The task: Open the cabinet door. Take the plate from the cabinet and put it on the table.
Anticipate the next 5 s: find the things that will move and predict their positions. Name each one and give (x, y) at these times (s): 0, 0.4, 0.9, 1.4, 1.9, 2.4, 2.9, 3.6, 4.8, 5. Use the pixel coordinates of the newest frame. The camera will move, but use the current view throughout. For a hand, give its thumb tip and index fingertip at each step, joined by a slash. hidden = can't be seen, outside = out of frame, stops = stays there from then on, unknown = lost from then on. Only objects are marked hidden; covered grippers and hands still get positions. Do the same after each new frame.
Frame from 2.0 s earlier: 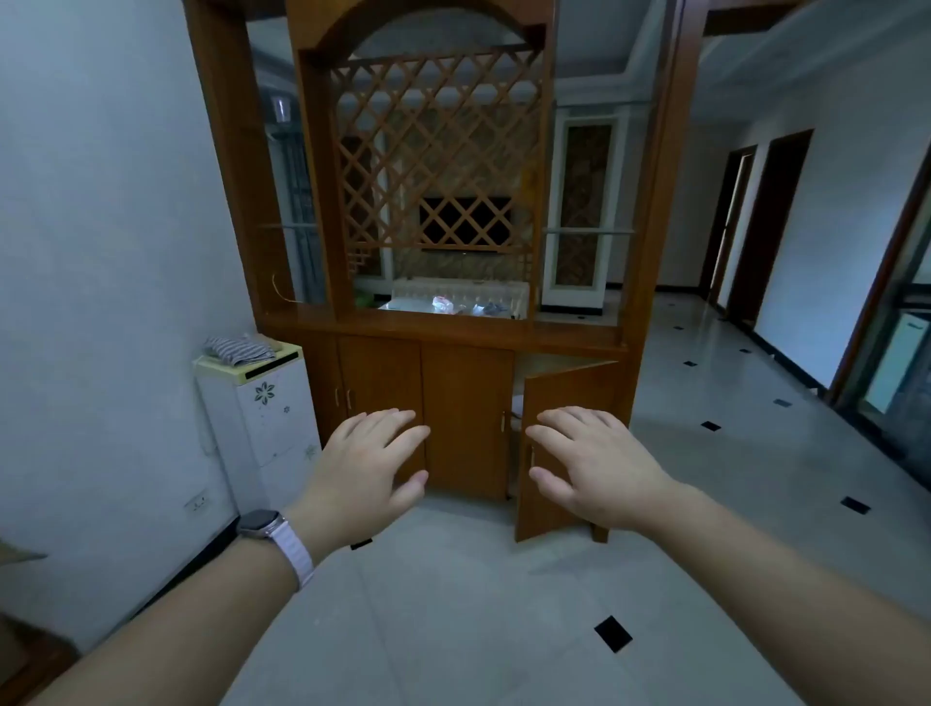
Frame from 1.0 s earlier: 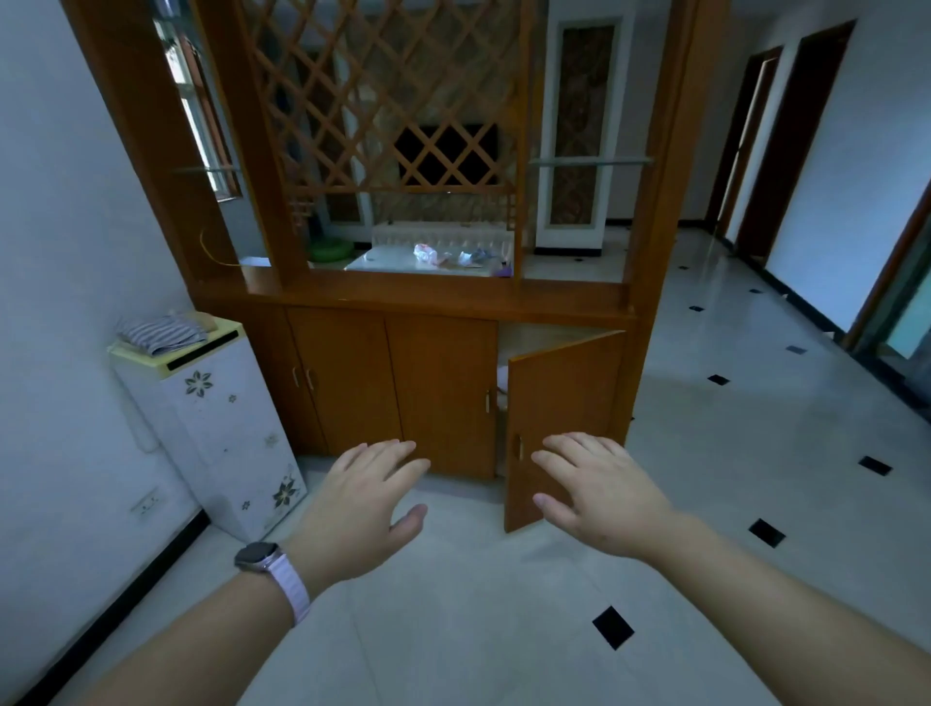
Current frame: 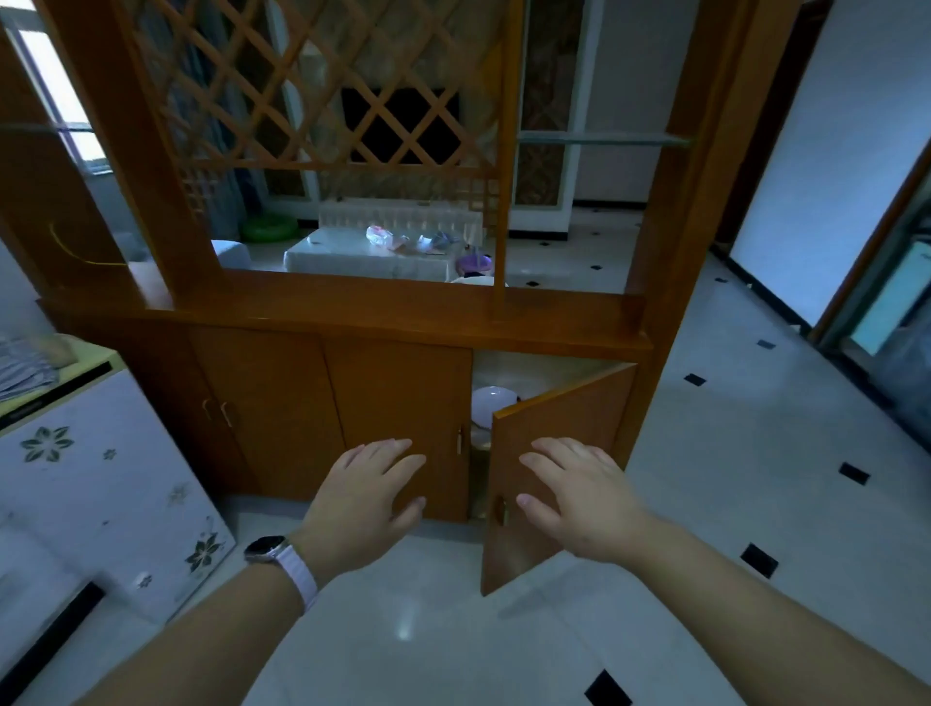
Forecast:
wooden cabinet door: (550, 466) (550, 466) (550, 466) (571, 454) (568, 452) (574, 444) (568, 433) (574, 442) (596, 435) (596, 435)
wooden cabinet door: (403, 422) (403, 422) (403, 422) (386, 427) (374, 423) (370, 417) (373, 418) (346, 422) (284, 421) (284, 421)
left hand: (420, 502)/(419, 462) (406, 426)/(411, 403) (432, 403)/(437, 387) (483, 401)/(490, 394) (483, 388)/(486, 383) (479, 396)/(479, 386) (462, 406)/(464, 398) (404, 450)/(405, 429) (373, 422)/(370, 421) (383, 410)/(380, 408)
right hand: (520, 496)/(522, 458) (477, 432)/(485, 410) (491, 399)/(495, 387) (509, 402)/(508, 400) (512, 404)/(518, 407) (512, 403)/(519, 409) (491, 414)/(496, 421) (514, 444)/(531, 452) (480, 428)/(494, 422) (467, 411)/(478, 407)

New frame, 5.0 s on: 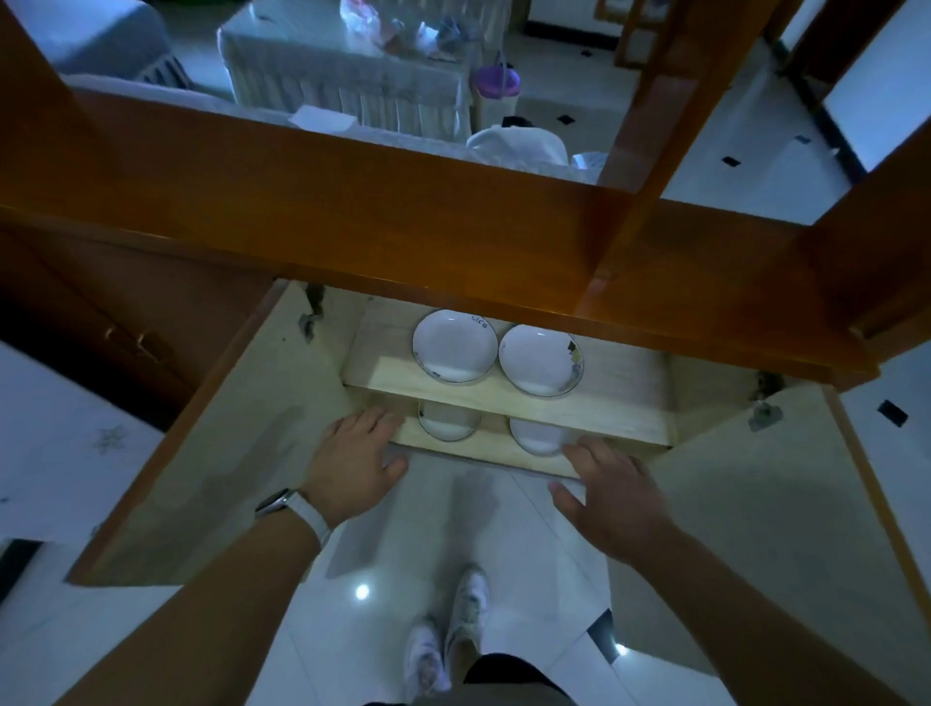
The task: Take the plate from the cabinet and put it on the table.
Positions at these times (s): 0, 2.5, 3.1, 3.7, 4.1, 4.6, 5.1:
white plate with cartoon cats: (454, 345) (439, 355) (457, 403) (578, 440) (643, 454) (750, 603) outside
left hand: (403, 460)/(394, 431) (408, 375)/(402, 373) (417, 405)/(423, 392) (521, 423)/(537, 398) (580, 414)/(612, 396) (678, 516)/(732, 507) outside
right hand: (554, 482)/(564, 451) (456, 387)/(450, 384) (492, 425)/(483, 407) (625, 484)/(612, 467) (682, 528)/(706, 492) outside/(847, 703) outside

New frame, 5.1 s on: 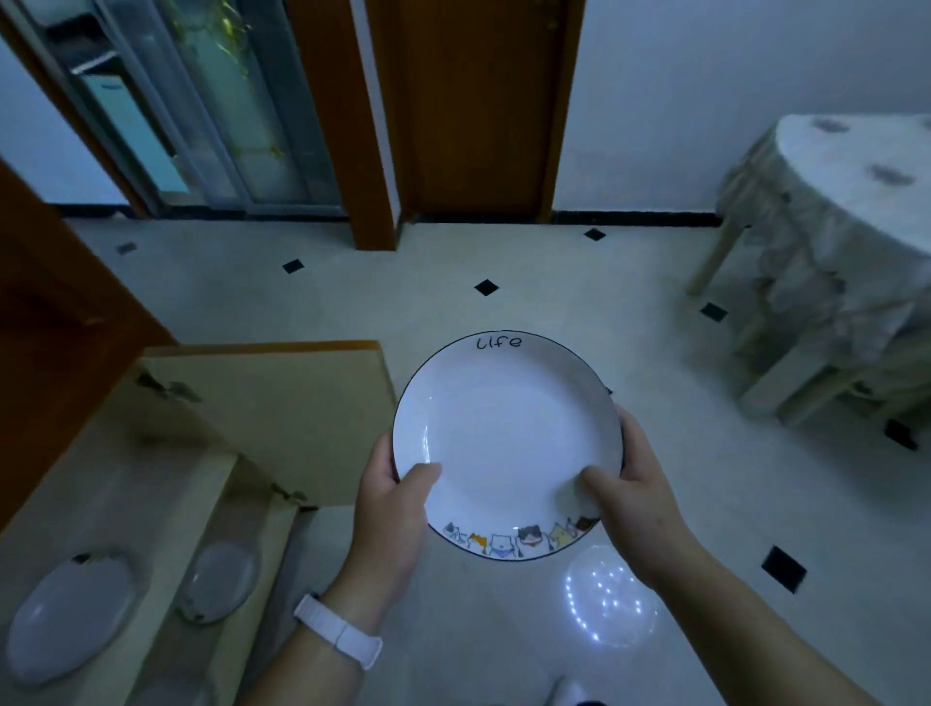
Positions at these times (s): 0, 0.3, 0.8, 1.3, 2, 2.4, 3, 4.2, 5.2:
white plate with cartoon cats: (508, 444) (701, 419) (843, 363) (783, 214) (841, 150) (902, 111) outside outside outside
left hand: (436, 469)/(439, 426) (625, 432)/(630, 394) (754, 352)/(772, 332) (721, 215)/(733, 200) (789, 149)/(805, 136) (850, 113)/(865, 97) (896, 105)/(916, 91) outside outside
right hand: (587, 481)/(575, 409) (784, 467)/(773, 398) (915, 419)/outside (832, 246)/(848, 206) (878, 177)/(896, 148) outside outside outside outside

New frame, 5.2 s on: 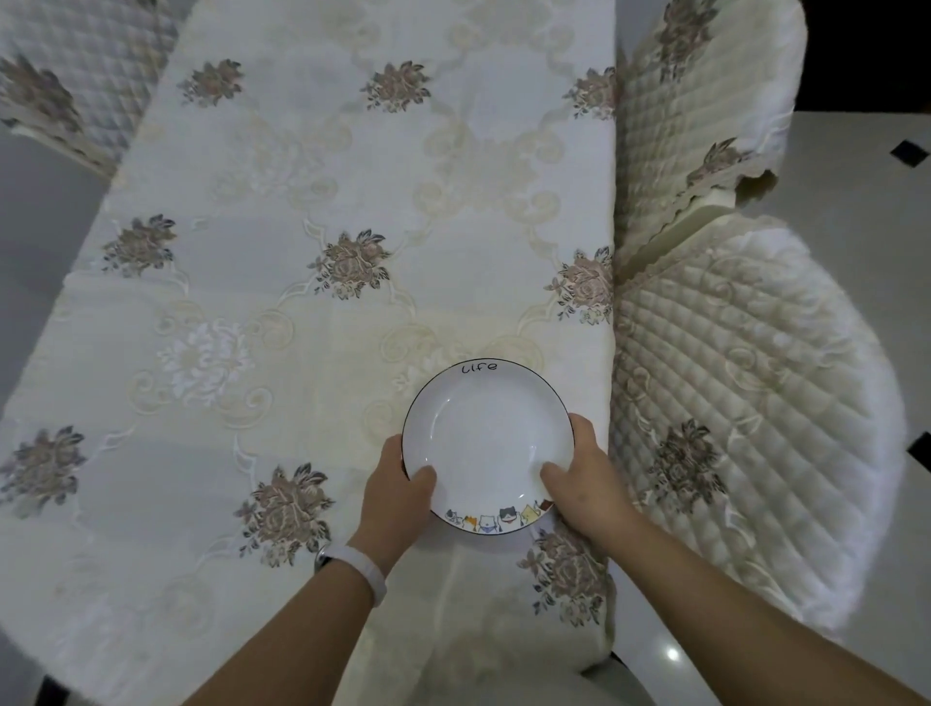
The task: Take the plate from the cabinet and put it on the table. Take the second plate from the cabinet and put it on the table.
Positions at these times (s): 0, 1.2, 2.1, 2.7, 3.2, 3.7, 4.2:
left hand: (427, 472)/(422, 442) (441, 556)/(440, 493) outside unknown
right hand: (546, 467)/(558, 421) (602, 599)/(618, 553) outside unknown

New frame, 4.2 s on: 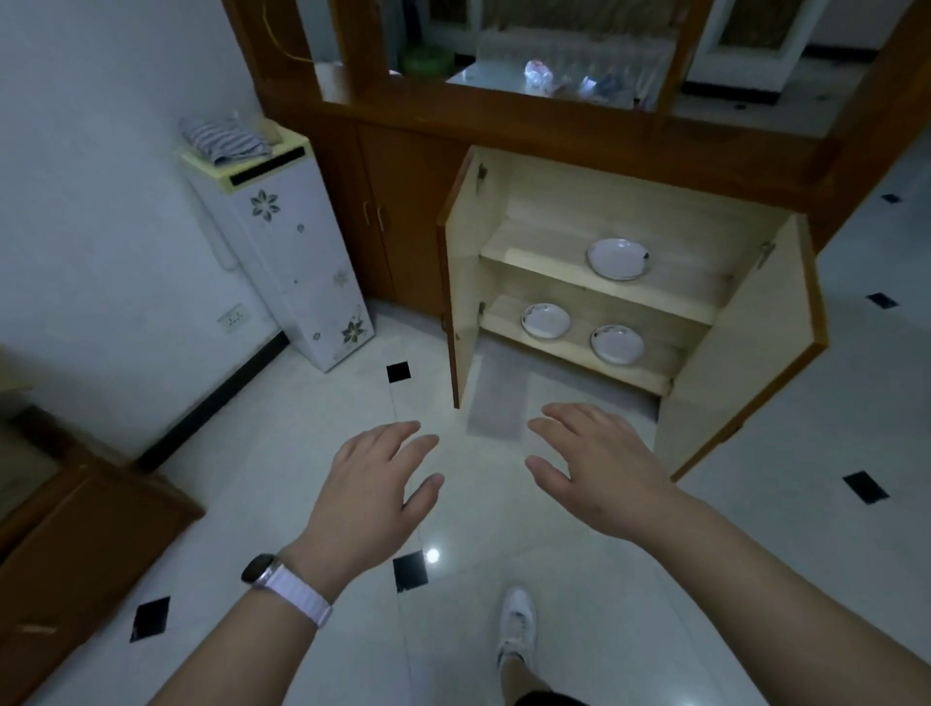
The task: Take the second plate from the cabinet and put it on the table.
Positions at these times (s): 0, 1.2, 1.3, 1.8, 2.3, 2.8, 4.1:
left hand: (433, 479)/(427, 451) (588, 222)/(590, 216) (587, 211)/(587, 210) (585, 198)/(587, 195) (595, 232)/(589, 238) (593, 259)/(584, 262) (589, 261)/(594, 253)
right hand: (532, 458)/(531, 422) (646, 232)/(653, 233) (644, 217)/(653, 221) (644, 211)/(652, 216) (650, 246)/(657, 242) (647, 277)/(654, 281) (641, 276)/(645, 275)

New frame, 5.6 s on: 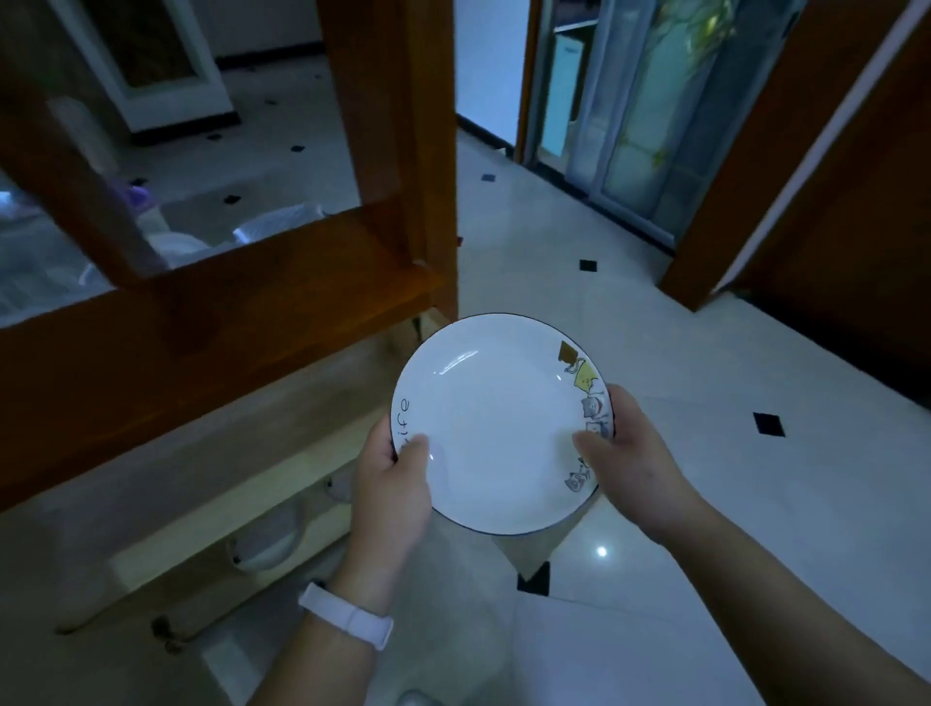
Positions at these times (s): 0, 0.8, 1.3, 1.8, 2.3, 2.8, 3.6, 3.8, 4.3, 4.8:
white plate with cartoon cats: (502, 424) outside outside outside outside outside outside outside outside outside
left hand: (420, 442)/(434, 412) outside outside outside outside outside outside outside outside outside
right hand: (584, 439)/(568, 400) outside outside outside outside outside outside outside outside outside

